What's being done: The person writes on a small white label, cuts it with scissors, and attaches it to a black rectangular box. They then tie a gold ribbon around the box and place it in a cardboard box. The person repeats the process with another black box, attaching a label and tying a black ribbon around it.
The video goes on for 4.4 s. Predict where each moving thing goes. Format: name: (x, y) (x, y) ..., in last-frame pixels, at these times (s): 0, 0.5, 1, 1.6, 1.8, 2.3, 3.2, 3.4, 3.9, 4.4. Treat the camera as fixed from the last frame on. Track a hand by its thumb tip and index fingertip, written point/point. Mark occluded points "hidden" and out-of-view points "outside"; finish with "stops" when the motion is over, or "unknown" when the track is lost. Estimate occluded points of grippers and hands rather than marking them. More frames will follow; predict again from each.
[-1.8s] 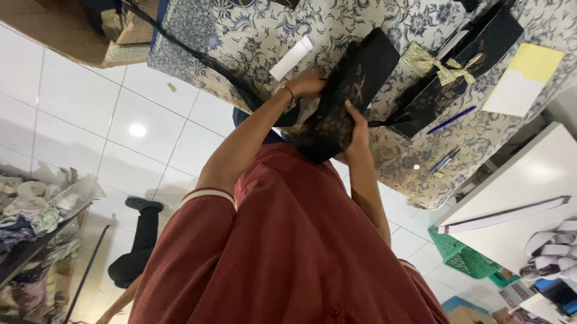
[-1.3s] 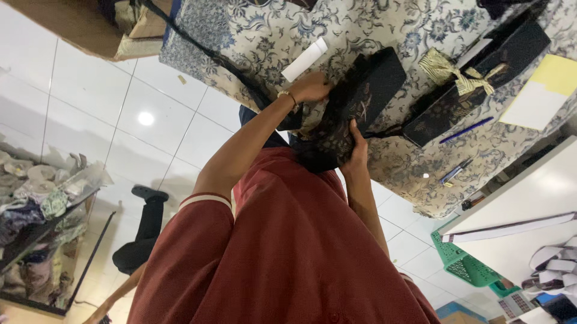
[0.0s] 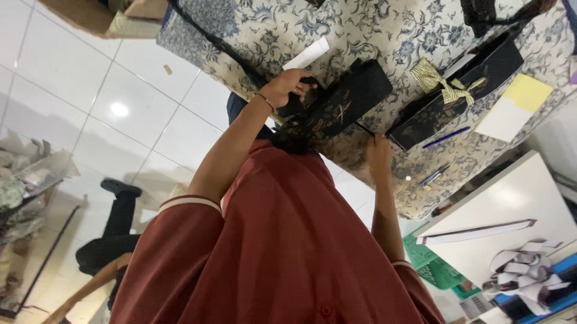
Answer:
black patterned fabric stack: (335, 106) (335, 94) (309, 99) (324, 105) (334, 108) (340, 113) (324, 110) stops
long black fabric ribbon: (248, 70) (244, 75) (245, 83) (256, 93) (275, 86) (257, 93) (264, 95) (273, 92) (273, 92) (284, 101)
left hand: (310, 71)/(314, 80) (320, 94)/(319, 113) (313, 109)/(310, 129) (315, 120)/(318, 125) (310, 133)/(310, 131) (333, 105)/(335, 108) (324, 109)/(327, 97) (323, 109)/(332, 90) (320, 115)/(328, 107) (321, 132)/(313, 133)
right hand: (372, 136)/(372, 137) (336, 148)/(337, 147) (319, 82)/(315, 96) (341, 94)/(350, 114) (365, 92)/(367, 110) (345, 142)/(346, 142) (329, 120)/(341, 91) (329, 115)/(342, 93) (330, 121)/(331, 104) (352, 120)/(358, 110)

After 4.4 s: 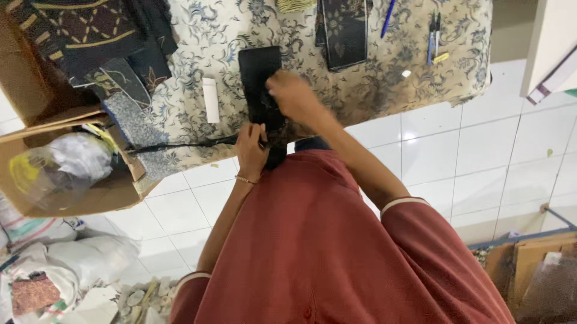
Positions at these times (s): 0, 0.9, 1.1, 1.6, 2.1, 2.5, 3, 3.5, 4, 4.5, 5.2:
black patterned fabric stack: (265, 103) (267, 90) (267, 90) (267, 90) (267, 90) (267, 90) (267, 90) (267, 90) (267, 90) (267, 90) (247, 110)
long black fabric ribbon: (216, 141) (204, 120) (205, 121) (192, 156) (190, 161) (193, 166) (196, 167) (197, 165) (165, 194) (71, 153) hidden
small thread scissors: (434, 38) (314, 116) (286, 134) (255, 151) (248, 155) (246, 156) (243, 156) (238, 156) (288, 126) (324, 57) (381, 47)
blue pen: (388, 16) (388, 16) (388, 16) (388, 16) (388, 16) (388, 16) (388, 16) (388, 16) (388, 16) (388, 16) (360, 16)
small white label: (299, 82) (299, 82) (299, 82) (299, 82) (299, 82) (299, 82) (299, 82) (299, 82) (299, 82) (299, 82) (273, 97)
left hand: (266, 127)/(260, 136) (244, 108)/(245, 117) (243, 117)/(245, 119) (225, 145)/(221, 144) (225, 147)/(226, 150) (227, 148)/(229, 149) (229, 150)/(230, 153) (235, 150)/(240, 154) (91, 205)/(97, 194) (25, 163)/(3, 184) (258, 116)/(243, 116)
right hand: (285, 88)/(279, 77) (367, 92)/(364, 87) (290, 129)/(291, 142) (250, 139)/(252, 155) (241, 144)/(251, 161) (239, 142)/(250, 160) (233, 141)/(247, 160) (232, 144)/(239, 161) (277, 101)/(282, 111) (324, 66)/(323, 47) (346, 27)/(364, 10)

